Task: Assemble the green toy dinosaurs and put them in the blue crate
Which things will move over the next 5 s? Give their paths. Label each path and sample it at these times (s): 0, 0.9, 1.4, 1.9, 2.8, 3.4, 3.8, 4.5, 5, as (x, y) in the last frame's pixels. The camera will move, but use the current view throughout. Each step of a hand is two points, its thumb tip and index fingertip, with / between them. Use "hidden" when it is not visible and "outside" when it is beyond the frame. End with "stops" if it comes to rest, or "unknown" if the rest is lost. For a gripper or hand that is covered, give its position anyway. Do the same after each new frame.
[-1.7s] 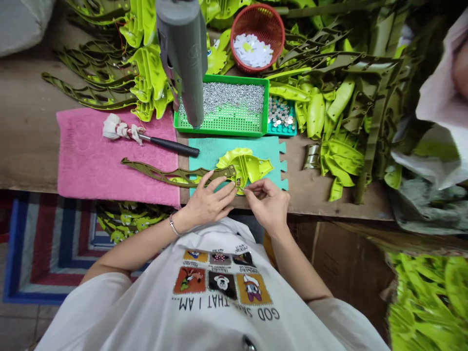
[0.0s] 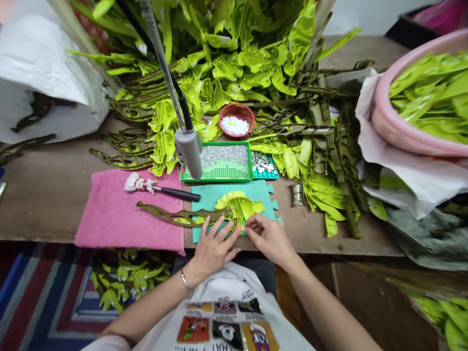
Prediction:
dark olive curved horn strip: (183, 217) (181, 218) (182, 219) (170, 219) (165, 215) (165, 214) (164, 212) (165, 211) (160, 205)
lime green dinosaur head half with blue eye: hidden hidden (315, 180) (237, 211) (239, 211) (237, 212) (238, 212) (238, 211) (234, 201)
left hand: (239, 247)/(241, 229) (239, 243)/(241, 228) (238, 246)/(241, 230) (237, 244)/(238, 234) (228, 244)/(238, 238) (218, 222)/(220, 210) (219, 222)/(220, 209) (218, 223)/(221, 211) (216, 214)/(217, 200)
right hand: (249, 223)/(248, 226) (268, 83)/(263, 83) (340, 195)/(343, 181) (264, 215)/(254, 205) (264, 211)/(256, 205) (263, 212)/(254, 206) (263, 212)/(254, 205) (257, 206)/(257, 205) (237, 225)/(236, 211)

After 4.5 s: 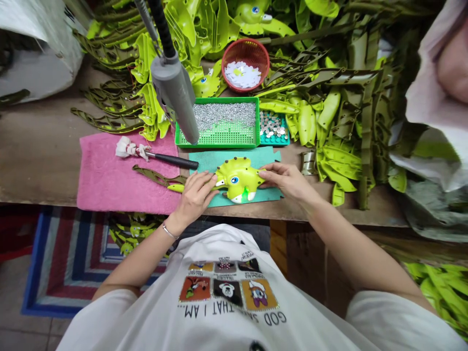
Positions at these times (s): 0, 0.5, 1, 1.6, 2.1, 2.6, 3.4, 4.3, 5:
dark olive curved horn strip: (157, 178) (149, 171) (132, 167) (136, 170) (139, 171) (158, 181) (146, 176) (149, 178) (146, 180)
lime green dinosaur head half with blue eye: (237, 179) (233, 168) (204, 164) (235, 164) (234, 183) (235, 191) (223, 183) stops
dark olive perforated tail strip: hidden hidden hidden hidden hidden hidden hidden (330, 73) (290, 158)
left hand: (216, 191)/(218, 179) (212, 181)/(214, 167) (178, 174)/(178, 158) (168, 176)/(171, 159) (168, 188)/(171, 179) (218, 199)/(224, 181) (206, 186)/(212, 171) (227, 199)/(228, 165) (224, 199)/(228, 172)
right hand: (258, 173)/(258, 173) (234, 193)/(234, 179) (218, 171)/(215, 159) (175, 176)/(170, 166) (174, 193)/(168, 188) (257, 163)/(255, 165) (249, 161)/(241, 164) (392, 61)/(390, 53) (256, 174)/(251, 169)

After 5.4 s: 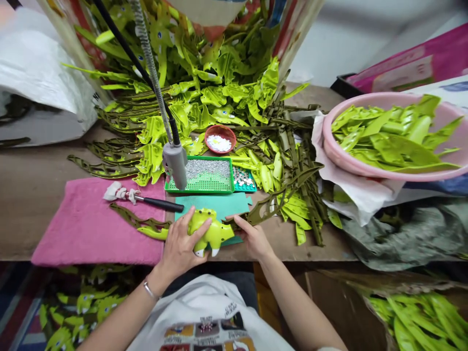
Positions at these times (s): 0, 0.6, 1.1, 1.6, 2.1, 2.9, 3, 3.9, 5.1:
dark olive curved horn strip: (137, 222) (134, 221) (126, 192) (106, 190) (116, 183) (114, 176) (115, 182) (102, 190) (109, 202)
lime green dinosaur head half with blue eye: (205, 229) (202, 229) (187, 221) (169, 225) (176, 224) (177, 227) (178, 225) (171, 227) (160, 229)
dark olive perforated tail strip: (276, 200) (265, 212) (251, 216) (237, 223) (237, 228) (238, 240) (238, 237) (236, 233) (227, 231)
lime green tail shell half: hidden hidden hidden hidden (423, 115) (245, 207) (245, 207) (245, 207) (236, 206)
dark olive collar sleeve: (273, 206) (273, 206) (273, 206) (273, 206) (273, 206) (269, 199) (266, 194) (195, 239) hidden
left hand: (204, 243)/(210, 220) (206, 244)/(212, 220) (189, 252)/(195, 235) (177, 233)/(177, 218) (185, 233)/(181, 218) (188, 241)/(184, 223) (190, 241)/(187, 224) (188, 244)/(186, 226) (201, 246)/(208, 230)
right hand: (234, 216)/(228, 218) (226, 230)/(225, 225) (212, 227)/(213, 219) (385, 153)/(387, 146) (420, 133)/(427, 119) (270, 200)/(272, 202) (261, 200)/(265, 200) (202, 247)/(196, 243) (239, 207)/(231, 202)

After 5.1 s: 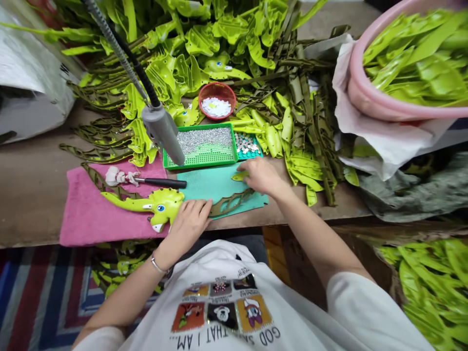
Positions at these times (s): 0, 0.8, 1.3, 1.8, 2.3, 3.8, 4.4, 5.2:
dark olive curved horn strip: (105, 187) (104, 195) (104, 198) (106, 198) (108, 198) (112, 190) (111, 190) (107, 195)
dark olive perforated tail strip: (233, 202) (240, 186) (243, 190) (245, 189) (244, 190) (237, 192) (235, 192) (232, 199)
lime green tail shell half: (240, 176) (236, 198) (236, 197) (238, 196) (238, 198) (236, 196) (235, 196) hidden
lime green tail shell half: hidden hidden hidden hidden hidden hidden (296, 188) (229, 192)
left hand: (207, 218)/(213, 202) (215, 213)/(210, 196) (217, 223)/(211, 200) (218, 224)/(212, 200) (219, 223)/(212, 200) (214, 211)/(212, 203) (223, 211)/(219, 201) (226, 201)/(215, 209)
right hand: (243, 177)/(235, 173) (223, 207)/(228, 193) (222, 214)/(224, 194) (225, 211)/(229, 193) (226, 212)/(230, 199) (273, 190)/(274, 186) (296, 183)/(296, 172) (231, 200)/(240, 174)

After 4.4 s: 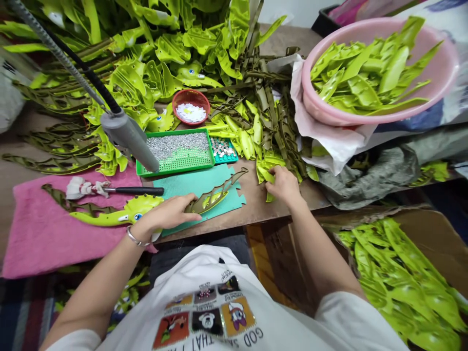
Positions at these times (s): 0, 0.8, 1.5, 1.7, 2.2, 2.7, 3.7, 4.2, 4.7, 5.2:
dark olive curved horn strip: (72, 206) (71, 209) (74, 210) (75, 209) (74, 207) (73, 208) (67, 211) (57, 203) (58, 199) (60, 196)
lime green dinosaur head half with blue eye: (140, 211) (143, 213) (140, 209) (140, 209) (138, 210) (138, 209) (136, 209) (125, 208) (120, 191) (117, 192)
dark olive perforated tail strip: (214, 196) (208, 203) (213, 196) (213, 197) (215, 193) (215, 193) (213, 193) (215, 192) (224, 187) (209, 186)
lime green tail shell half: (214, 200) hidden hidden hidden hidden hidden hidden hidden (217, 187) (203, 187)
lime green tail shell half: (270, 187) (209, 195) (204, 208) (204, 209) (212, 203) (209, 205) (205, 204) (213, 196) (209, 192) (206, 189)
left hand: (202, 216)/(198, 206) (202, 206)/(192, 214) (203, 196)/(198, 211) (203, 198)/(196, 213) (199, 221)/(189, 214) (200, 220)/(195, 214) (195, 221)/(194, 210) (173, 214)/(182, 183) (179, 189)/(184, 179) (199, 191)/(193, 186)
right hand: (269, 183)/(269, 172) (207, 204)/(213, 178) (205, 212)/(197, 207) (205, 212)/(197, 208) (228, 193)/(238, 179) (221, 193)/(228, 197) (217, 193)/(222, 199) (183, 215)/(174, 209) (180, 194)/(175, 192) (205, 191)/(198, 185)

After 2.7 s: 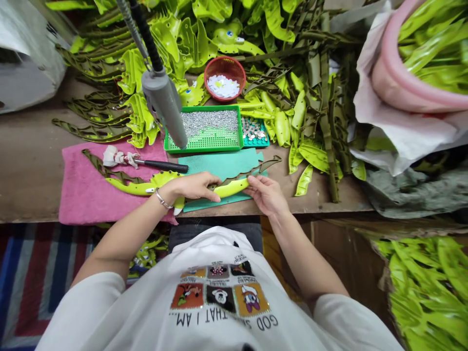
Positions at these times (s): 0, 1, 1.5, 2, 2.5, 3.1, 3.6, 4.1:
dark olive curved horn strip: (108, 174) (102, 177) (89, 169) (92, 165) (95, 161) (85, 157) (85, 166) (73, 162)
lime green dinosaur head half with blue eye: (162, 182) (161, 183) (148, 183) (147, 164) (144, 165) (145, 172) (153, 183) (132, 175)
dark olive perforated tail strip: (241, 176) (240, 177) (242, 180) (257, 173) (238, 169) (251, 173) (232, 174) (207, 176)
lime green tail shell half: hidden hidden hidden (247, 170) (231, 168) hidden hidden hidden
dark olive collar sleeve: hidden hidden hidden hidden (179, 167) (185, 175) (186, 185) (179, 184)
lime green tail shell half: (231, 188) (228, 187) (237, 182) (234, 177) (231, 173) (208, 175) (206, 185) (211, 181)
left hand: (224, 201)/(217, 195) (218, 202)/(216, 191) (197, 191)/(210, 160) (206, 167)/(211, 157) (226, 172)/(220, 166) (236, 173)/(233, 171) (234, 182)/(235, 175) (167, 197)/(167, 174)
right hand: (249, 176)/(254, 183) (244, 176)/(247, 183) (208, 194)/(200, 186) (207, 172)/(201, 170) (231, 172)/(225, 165) (243, 172)/(241, 168) (242, 180)/(237, 177) (234, 179)/(233, 175)

